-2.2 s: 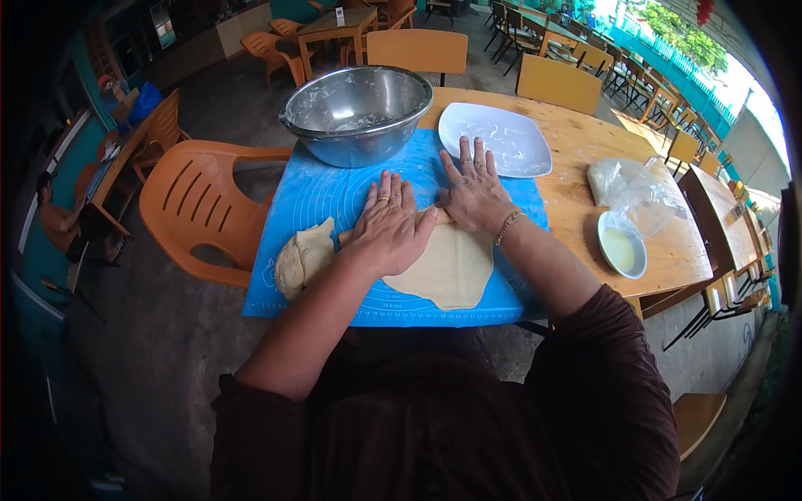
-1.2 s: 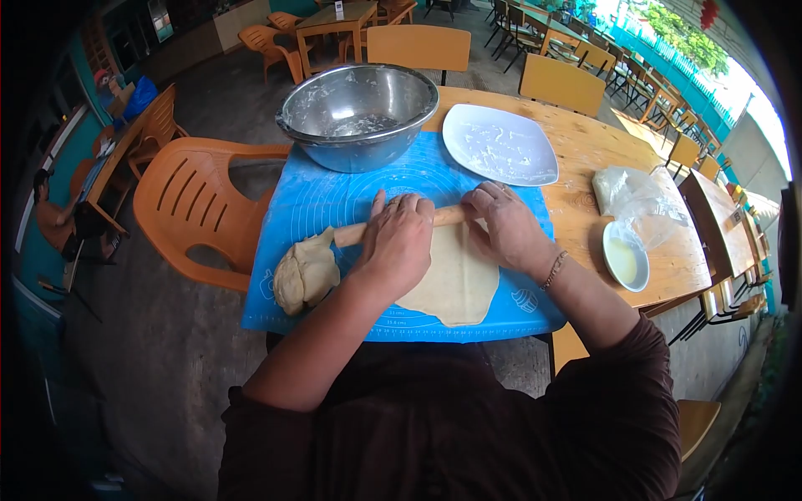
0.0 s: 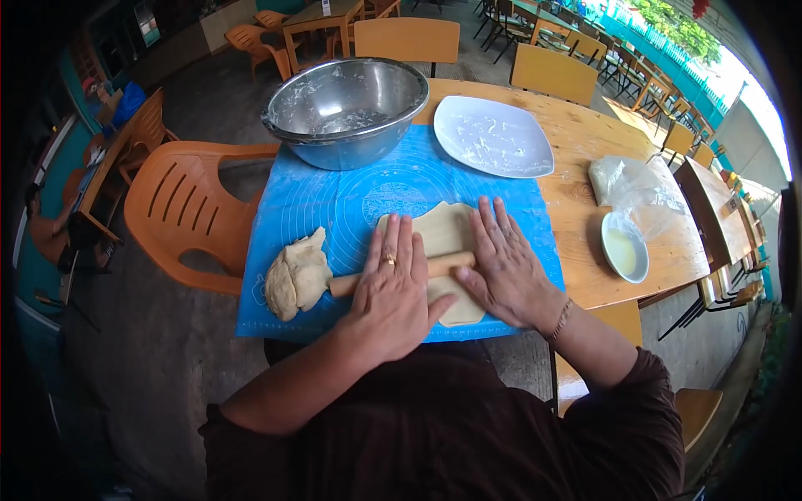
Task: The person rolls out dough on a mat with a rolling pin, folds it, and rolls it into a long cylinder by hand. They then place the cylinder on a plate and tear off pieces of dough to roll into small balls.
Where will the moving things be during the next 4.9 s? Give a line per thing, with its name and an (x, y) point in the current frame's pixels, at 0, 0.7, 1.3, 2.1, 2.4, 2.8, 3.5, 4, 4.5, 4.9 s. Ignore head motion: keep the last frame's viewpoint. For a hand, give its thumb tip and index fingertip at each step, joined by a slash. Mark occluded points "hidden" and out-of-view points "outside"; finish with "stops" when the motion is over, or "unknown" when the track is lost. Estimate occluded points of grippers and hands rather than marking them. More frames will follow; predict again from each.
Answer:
wooden rolling pin: (420, 269) (422, 271) (426, 297) (426, 283) (427, 291) (434, 318) (559, 235) (538, 227) (540, 228) (542, 235)
flattened dough sheet: (435, 259) (438, 262) (434, 268) (440, 276) (439, 277) (442, 271) (440, 261) (436, 258) (437, 259) (439, 267)
left hand: (449, 294)/(414, 231) (454, 305)/(427, 241) (448, 348)/(433, 283) (431, 314)/(424, 255) (425, 324)/(416, 271) (425, 340)/(431, 316) (462, 224)/(449, 205) (461, 208)/(443, 190) (459, 219)/(444, 204) (458, 241)/(447, 216)
right hand: (461, 270)/(478, 211) (466, 284)/(482, 222) (479, 333)/(495, 268) (479, 298)/(488, 249) (481, 307)/(485, 264) (495, 328)/(486, 305) (594, 286)/(599, 270) (571, 260)/(577, 245) (561, 265)/(574, 236) (527, 271)/(535, 250)

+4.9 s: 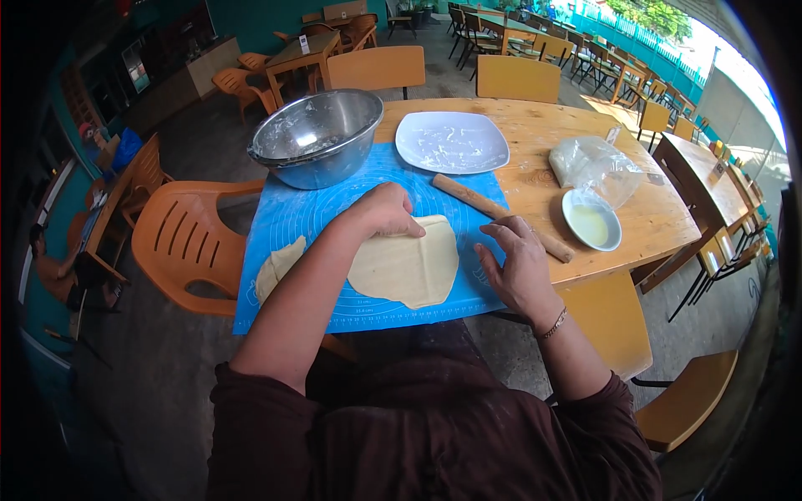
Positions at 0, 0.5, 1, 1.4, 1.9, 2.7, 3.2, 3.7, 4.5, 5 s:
flattened dough sheet: (406, 261) (404, 268) (412, 278) (402, 276) (394, 289) (375, 318) (392, 333) (400, 238) (397, 255) (395, 243)
left hand: (418, 234)/(409, 215) (415, 245)/(414, 232) (421, 273)/(432, 227) (383, 253)/(410, 250) (348, 285)/(382, 281) (314, 330)/(362, 324) (334, 302)/(364, 291) (357, 169)/(358, 168) (382, 198)/(372, 193) (374, 197)/(360, 192)
right hand: (482, 250)/(487, 229) (442, 254)/(442, 239) (431, 255)/(424, 239) (440, 286)/(436, 256) (436, 310)/(430, 292) (445, 331)/(433, 316) (491, 288)/(473, 280) (437, 162)/(432, 177) (408, 208)/(411, 203) (399, 187)/(405, 190)

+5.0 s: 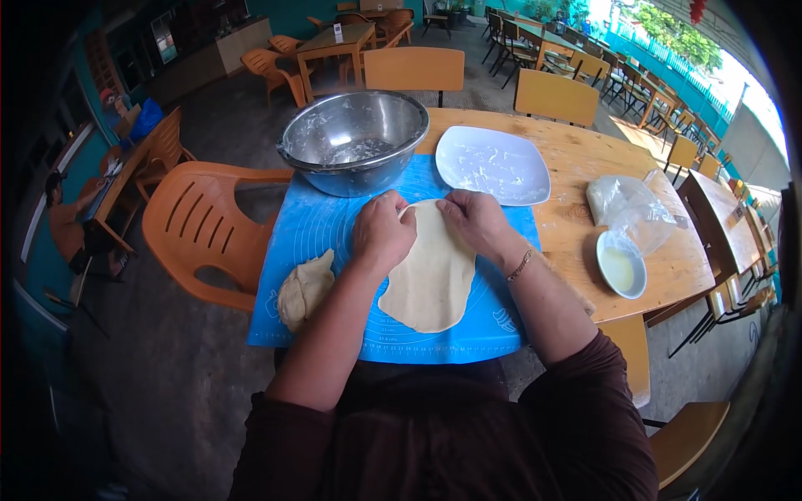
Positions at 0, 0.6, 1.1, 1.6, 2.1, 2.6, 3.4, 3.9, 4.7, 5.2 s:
left hand: (411, 215)/(397, 208) (397, 213)/(393, 199) (426, 234)/(431, 225) (400, 261)/(389, 247) (386, 242)/(370, 235) (383, 246)/(370, 225) (433, 318)/(423, 272) (414, 266)/(393, 243) (452, 292)/(437, 246) unknown
right hand: (440, 210)/(444, 212) (423, 248)/(425, 244) (446, 241)/(444, 236) (464, 230)/(462, 228) (470, 223)/(470, 220) (444, 236)/(444, 229) (451, 353)/(458, 302) (436, 260)/(462, 222) (613, 252)/(620, 262) (599, 275)/(604, 270)

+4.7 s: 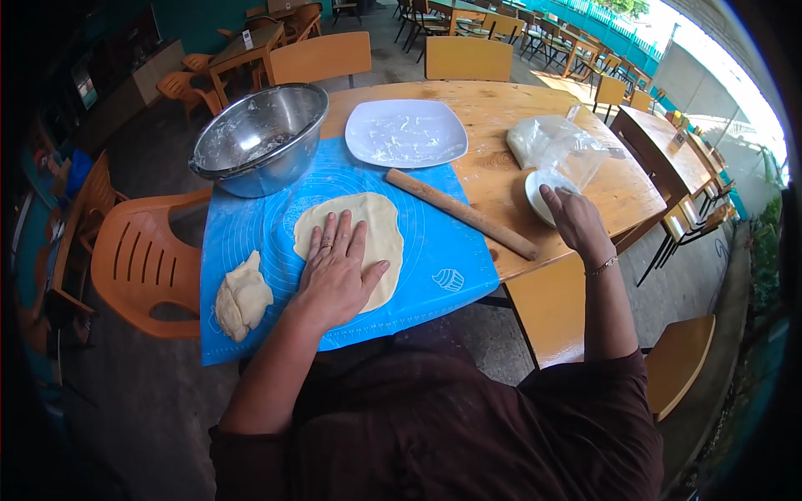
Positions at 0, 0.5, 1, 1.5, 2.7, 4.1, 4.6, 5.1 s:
small white bowl: (553, 198) (554, 200) (530, 206) (521, 199) stops
right hand: (543, 189)/(556, 200) (534, 215)/(540, 210) (526, 238)/(514, 212) (505, 208)/(503, 206) (342, 265)/(361, 214) (353, 326)/(350, 268) (332, 347)/(321, 288) (379, 353)/(369, 293)

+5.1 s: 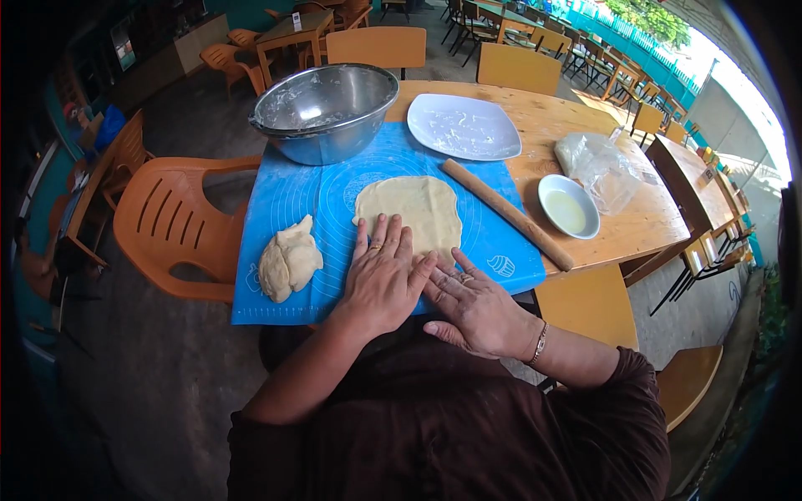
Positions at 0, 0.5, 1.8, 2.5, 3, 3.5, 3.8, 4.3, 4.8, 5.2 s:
left hand: (431, 260)/(403, 228) (430, 272)/(400, 244) (399, 285)/(394, 269) (419, 292)/(414, 278) (421, 284)/(416, 277) (414, 279)/(412, 272) (414, 285)/(414, 279) (406, 288)/(408, 284) (423, 305)/(423, 271) (439, 314)/(420, 262)
right hand: (427, 329)/(425, 270) (387, 232)/(379, 202) (453, 289)/(451, 259) (436, 289)/(434, 274) (435, 282)/(445, 274) (438, 289)/(434, 275) (439, 291)/(433, 276) (441, 287)/(440, 274) (438, 300)/(434, 265) (438, 300)/(436, 262)

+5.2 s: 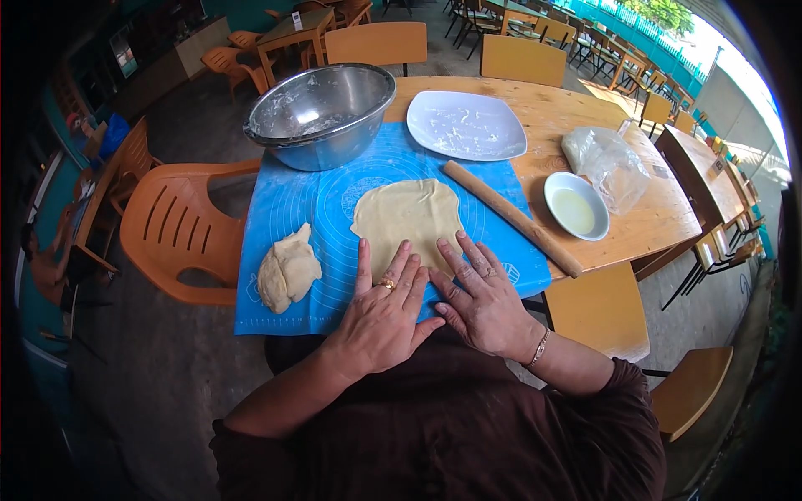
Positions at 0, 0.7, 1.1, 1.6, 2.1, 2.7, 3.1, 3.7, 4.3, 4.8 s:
flattened dough sheet: (407, 229) (407, 227) (408, 224) (408, 221) (407, 217) (408, 214) (407, 211) (404, 204) (405, 196) (406, 192)
left hand: (440, 323)/(421, 270) (453, 323)/(419, 256) (448, 317)/(411, 244) (457, 321)/(421, 246) (454, 305)/(419, 236) (458, 283)/(422, 224) (445, 271)/(418, 222) (447, 253)/(414, 204) (446, 236)/(409, 191) (447, 225)/(411, 181)
right hand: (439, 309)/(436, 270) (440, 300)/(439, 260) (443, 293)/(444, 253) (437, 289)/(438, 247) unknown

